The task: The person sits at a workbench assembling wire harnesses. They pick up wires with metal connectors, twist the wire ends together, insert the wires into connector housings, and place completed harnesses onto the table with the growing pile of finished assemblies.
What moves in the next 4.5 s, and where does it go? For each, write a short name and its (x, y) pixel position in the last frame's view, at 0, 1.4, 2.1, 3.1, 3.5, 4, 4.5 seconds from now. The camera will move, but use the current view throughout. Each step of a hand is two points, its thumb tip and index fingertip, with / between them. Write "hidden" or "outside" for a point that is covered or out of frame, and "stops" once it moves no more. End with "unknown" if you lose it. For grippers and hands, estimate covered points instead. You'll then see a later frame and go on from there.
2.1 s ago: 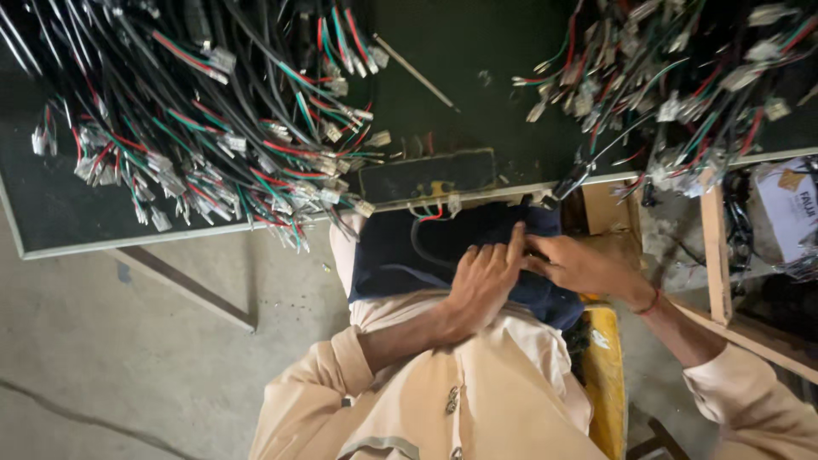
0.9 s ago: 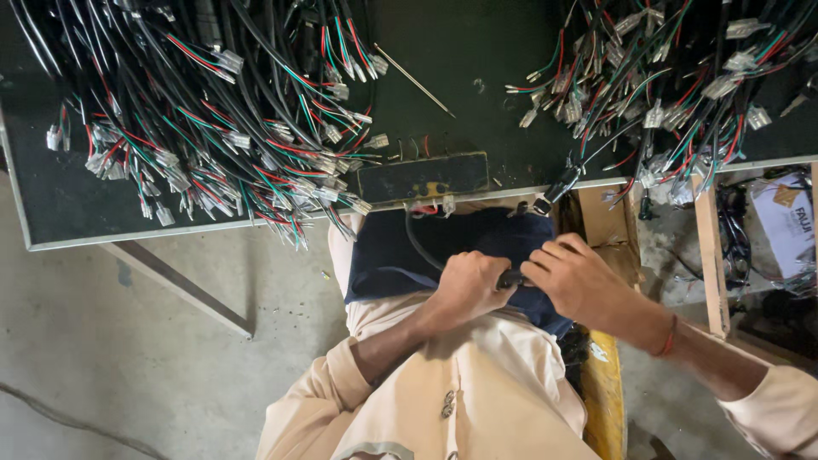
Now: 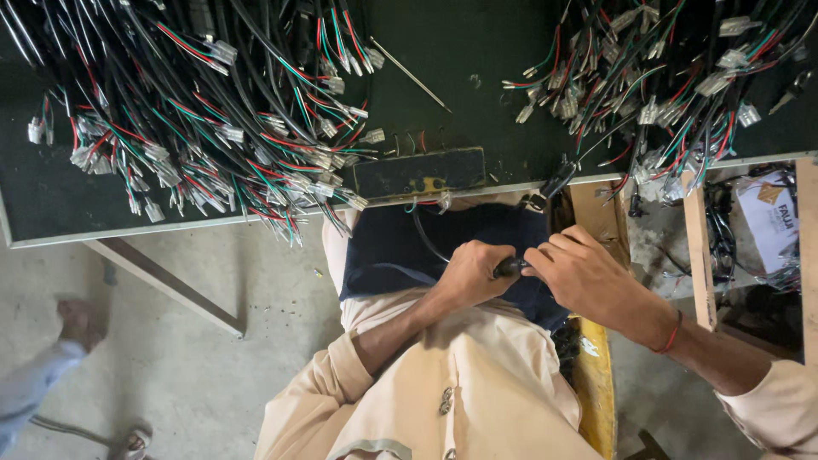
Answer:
black ignition switch wire harness: (473, 266) (482, 281) (484, 286) (488, 276) stops
small key with black head: (525, 263) (542, 274) (549, 273) (569, 268) (580, 269) stops
left hand: (515, 276)/(504, 268) (434, 211)/(426, 205) (432, 216)/(426, 211) (386, 213)/(389, 217) (433, 188)/(449, 197) (402, 216)/(405, 213) (402, 213)/(401, 211)
right hand: (529, 276)/(540, 268) (536, 281)/(546, 273) (542, 281)/(550, 272) (563, 275)/(575, 273) (574, 274)/(572, 261) (582, 264)/(578, 258) (579, 271)/(574, 260)

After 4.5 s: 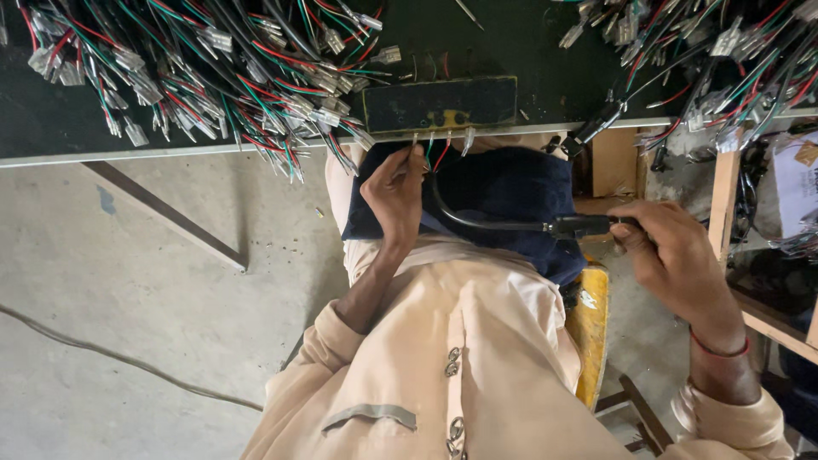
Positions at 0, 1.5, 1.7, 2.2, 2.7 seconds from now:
black ignition switch wire harness: (511, 226) (474, 204) (482, 221) (503, 225) (481, 211)
small key with black head: (622, 222) hidden hidden (575, 208) (542, 190)
left hand: (418, 150)/(416, 149) (559, 230)/(556, 210) (568, 252)/(561, 231) (538, 236)/(533, 214) (503, 224)/(486, 204)
right hand: (618, 228)/(614, 215) (589, 229)/(600, 237) (606, 261)/(623, 242) (570, 210)/(553, 186) (533, 193)/(503, 169)

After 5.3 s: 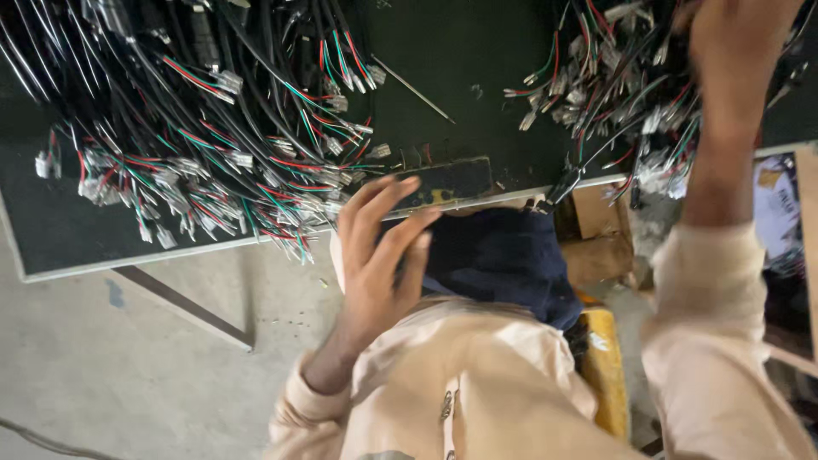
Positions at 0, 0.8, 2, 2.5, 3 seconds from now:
black wire harness with red and green leads: hidden (486, 248) (462, 252) (453, 263) (432, 257)
left hand: (423, 226)/(430, 202) (474, 265)/(483, 260) (460, 256)/(454, 249) (457, 273)/(449, 247) (428, 238)/(434, 241)

